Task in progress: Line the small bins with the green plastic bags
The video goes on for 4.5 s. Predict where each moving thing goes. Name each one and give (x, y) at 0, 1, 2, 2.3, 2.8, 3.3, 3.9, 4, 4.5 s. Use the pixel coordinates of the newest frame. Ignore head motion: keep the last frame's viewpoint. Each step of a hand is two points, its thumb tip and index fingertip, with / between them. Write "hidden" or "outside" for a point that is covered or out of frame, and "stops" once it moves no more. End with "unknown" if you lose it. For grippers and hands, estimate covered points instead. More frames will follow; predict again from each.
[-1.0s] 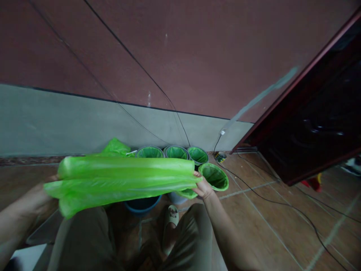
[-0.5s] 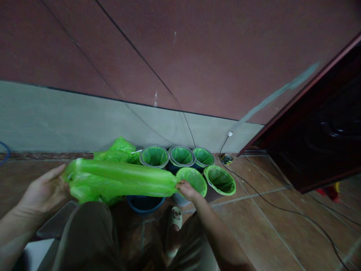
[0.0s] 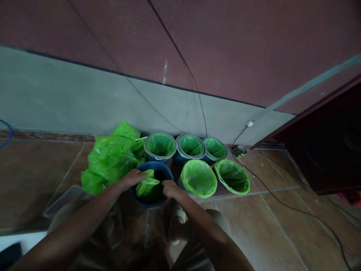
green plastic bag: (148, 185) (162, 183) (156, 188) (154, 190) (151, 192) (152, 191) (154, 190) (156, 190) (154, 186)
left hand: (149, 177)/(144, 182) (143, 173)/(148, 175) (147, 175)/(148, 177) (131, 171)/(132, 175) (144, 169)/(142, 170) (145, 168)/(146, 170) (147, 167)/(146, 171) (144, 167)/(142, 171) (141, 167)/(141, 169)
right hand: (163, 191)/(161, 189) (173, 197)/(167, 186) (165, 178)/(163, 180) (182, 177)/(181, 178) (165, 173)/(165, 172) (165, 172)/(166, 163) (166, 165)/(164, 167) (169, 165)/(168, 167) unknown

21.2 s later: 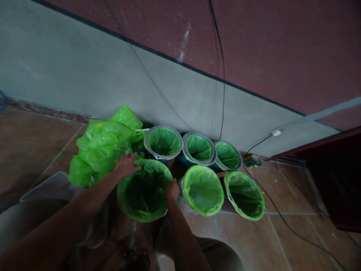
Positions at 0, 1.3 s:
left hand: (139, 167)/(136, 153) (140, 164)/(141, 164)
right hand: (171, 185)/(171, 182) (162, 164)/(161, 161)

